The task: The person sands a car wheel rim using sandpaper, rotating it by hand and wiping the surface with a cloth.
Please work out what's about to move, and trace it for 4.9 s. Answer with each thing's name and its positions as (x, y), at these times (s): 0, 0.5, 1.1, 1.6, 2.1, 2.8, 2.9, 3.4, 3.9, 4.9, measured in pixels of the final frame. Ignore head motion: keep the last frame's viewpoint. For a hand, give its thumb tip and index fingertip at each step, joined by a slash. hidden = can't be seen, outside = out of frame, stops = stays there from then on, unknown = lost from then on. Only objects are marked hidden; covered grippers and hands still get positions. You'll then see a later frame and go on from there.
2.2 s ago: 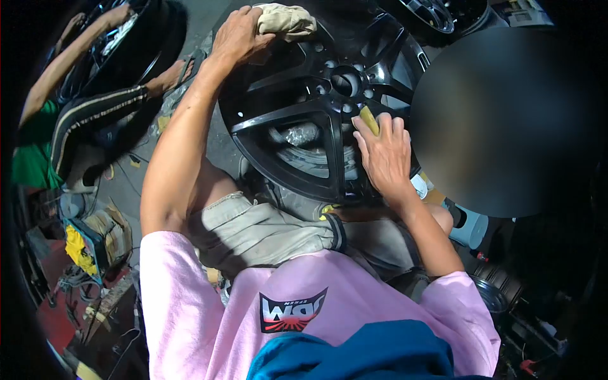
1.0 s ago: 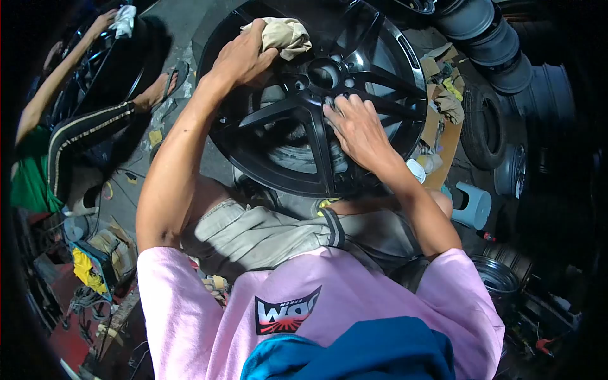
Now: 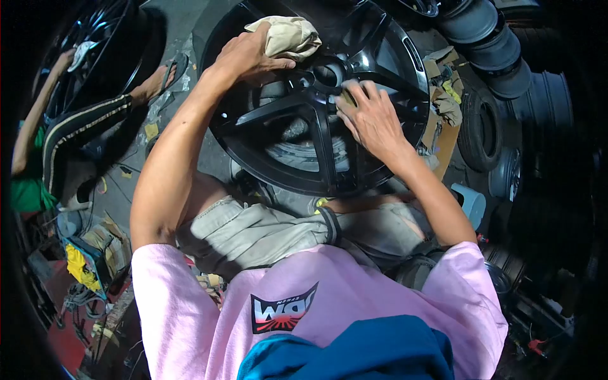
yellow-backed sandpaper piece: (348, 98) (355, 110) (352, 105) (331, 100) (332, 128) (355, 127) (350, 129) (337, 101) (352, 161) (347, 114)
left hand: (290, 63)/(270, 29) (294, 65)/(272, 31) (286, 61)/(269, 28) (285, 60)/(270, 29) (280, 58)/(267, 28) (284, 59)/(263, 23) (288, 58)/(263, 16) (290, 54)/(267, 16) (292, 56)/(273, 17) (272, 53)/(275, 15)
right hand: (345, 117)/(344, 101) (352, 129)/(351, 115) (350, 123)/(347, 113) (331, 112)/(330, 103) (330, 133)/(328, 123) (370, 145)/(359, 131) (361, 145)/(352, 131) (340, 115)/(340, 103) (362, 183)/(363, 173) (357, 134)/(347, 119)

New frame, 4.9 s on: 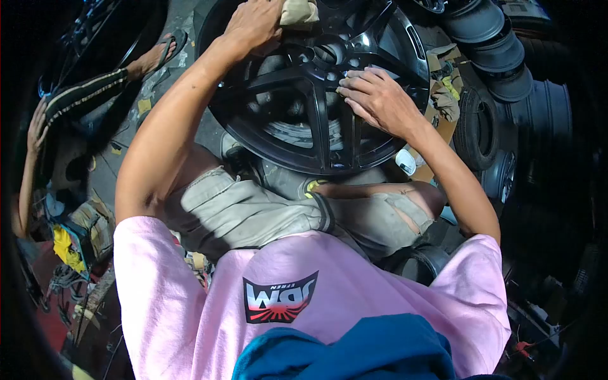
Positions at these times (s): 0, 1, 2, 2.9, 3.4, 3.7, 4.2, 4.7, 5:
beige wiping cloth: (297, 11) (295, 13) (295, 14) (293, 15) (300, 14) (304, 14) (305, 15) (306, 18) (307, 20)
yellow-backed sandpaper piece: (346, 89) (349, 157) (353, 168) (328, 85) (334, 84) (357, 55) (333, 90) (340, 107) (345, 127)
left hand: (274, 27)/outside (270, 32)/outside (274, 29)/(288, 0) (268, 31)/(289, 1) (277, 33)/(293, 5) (275, 34)/(290, 3) (278, 37)/(293, 3) stops
right hand: (355, 110)/(345, 95) (326, 187)/(342, 156) (351, 187)/(355, 167) (327, 94)/(325, 86) (334, 105)/(330, 93) (371, 84)/(365, 63) (345, 108)/(338, 89) (347, 127)/(348, 119) (355, 149)/(348, 137)

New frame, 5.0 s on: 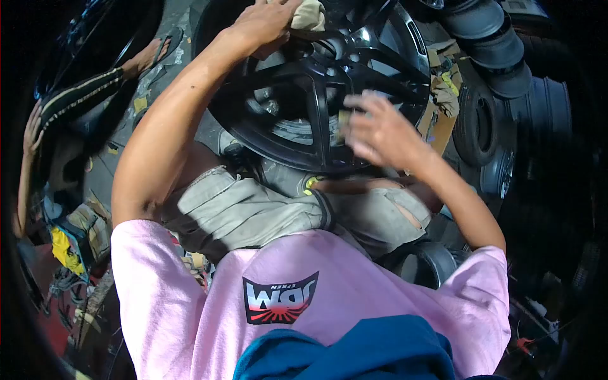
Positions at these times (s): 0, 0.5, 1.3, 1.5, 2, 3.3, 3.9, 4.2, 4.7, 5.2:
beige wiping cloth: (306, 14) (308, 17) (308, 17) (308, 17) (303, 14) (334, 63) (326, 117) (342, 195) (358, 51) (336, 50)
yellow-backed sandpaper piece: (346, 123) (356, 157) (351, 162) (344, 150) (324, 168) (386, 151) (427, 166) (422, 165) (432, 158) (430, 70)
left hand: (276, 34)/outside (292, 40)/outside (289, 33)/(303, 1) (280, 31)/(298, 4) (275, 23)/(303, 3) (340, 77)/(348, 65) (332, 143)/(352, 119) (341, 216)/(345, 188) (361, 74)/(347, 36) (205, 47)/(186, 66)
right hand: (356, 146)/(349, 134) (357, 183)/(350, 167) (343, 186)/(344, 160) (333, 177)/(331, 152) (325, 191)/(319, 175) (387, 169)/(389, 155) (425, 167)/(426, 159) (425, 161)/(427, 158) (431, 154)/(432, 159) (426, 65)/(431, 64)

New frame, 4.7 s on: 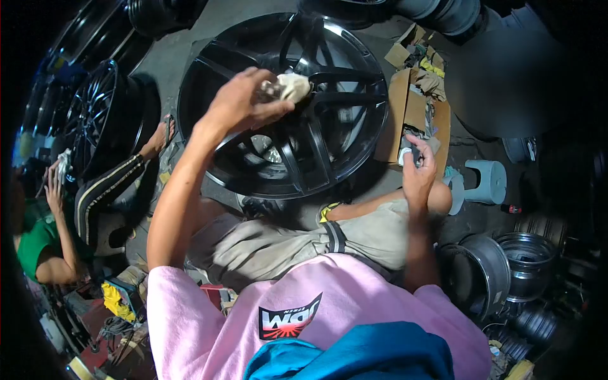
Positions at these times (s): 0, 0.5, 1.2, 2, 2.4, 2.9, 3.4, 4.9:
beige wiping cloth: (287, 88) (270, 96) (270, 96) (270, 96) (270, 96) (263, 78) (273, 169) (232, 71)
yellow-backed sandpaper piece: (410, 148) (370, 67) (352, 72) (362, 100) (355, 120) (342, 121) (334, 118) (292, 102)
left hand: (288, 107)/(272, 82) (189, 127)/(183, 144) (182, 115)/(180, 122) (190, 117)/(193, 130) (188, 91)/(186, 116) (257, 75)/(244, 48) (262, 176)/(260, 163) (203, 64)/(198, 55)
right hand: (407, 146)/(411, 150) (363, 64)/(369, 61) (344, 65)/(352, 65) (347, 95)/(356, 93) (342, 114)/(349, 117) (329, 119)/(330, 111) (330, 125)/(328, 113) (302, 115)/(291, 104)

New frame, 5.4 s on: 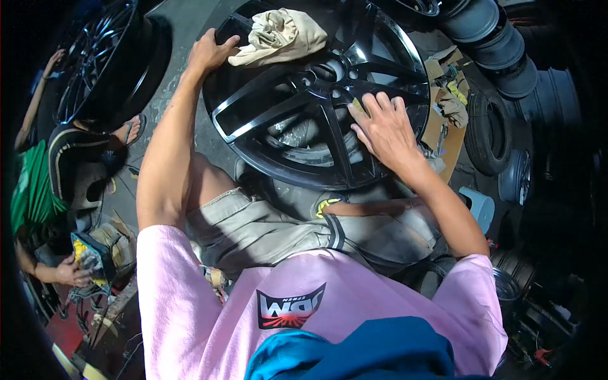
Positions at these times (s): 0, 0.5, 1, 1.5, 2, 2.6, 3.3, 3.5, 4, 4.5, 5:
yellow-backed sandpaper piece: (358, 107) (356, 85) (350, 127) (330, 116) (352, 165) (356, 138) (351, 114) (370, 162) (370, 156) (360, 114) (402, 89)
left hand: (239, 39)/(215, 34) (237, 42)/(212, 31) (238, 42)/(211, 31) (237, 41)/(209, 32) (236, 41)/(206, 31) (237, 40)/(209, 30) (231, 41)/(210, 31) (234, 37)/(213, 31) (230, 31)/(209, 34) (235, 40)/(213, 42) (218, 48)/(202, 65)
right hand: (357, 128)/(354, 110) (357, 105)/(350, 88) (352, 135)/(349, 121) (337, 132)/(337, 119) (353, 175)/(352, 161) (366, 155)/(360, 141) (364, 131)/(355, 114) (378, 179)/(372, 165) (384, 176)/(376, 158) (364, 134)/(360, 118) (400, 83)/(397, 81)

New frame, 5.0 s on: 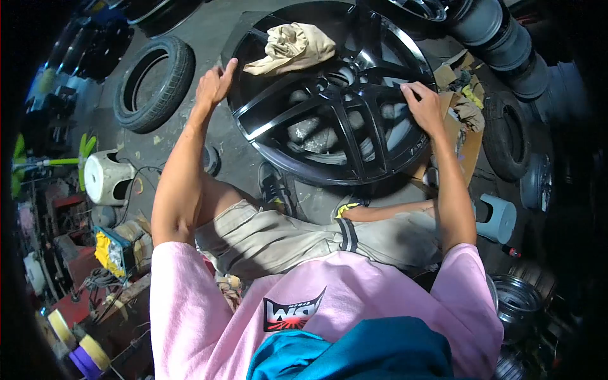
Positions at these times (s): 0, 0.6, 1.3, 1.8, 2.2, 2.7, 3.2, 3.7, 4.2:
yellow-backed sandpaper piece: (409, 92) (407, 92) (398, 117) (410, 96) (390, 132) (385, 105) (350, 95) (357, 108) (359, 114)
left hand: (235, 61)/(222, 77) (252, 111)/(247, 134) (248, 50)/(234, 66) (239, 80)/(241, 99) (237, 47)/(233, 60) (235, 50)/(224, 61) (272, 46)/(263, 41) (266, 50)/(257, 44) (260, 51)/(252, 49)
right hand: (405, 87)/(404, 85) (402, 88)/(406, 88) (397, 117)/(394, 114) (401, 89)/(404, 98) (384, 125)/(384, 132) (389, 102)/(385, 105) (358, 111)/(353, 92) (361, 126)/(354, 103) (369, 133)/(361, 115)

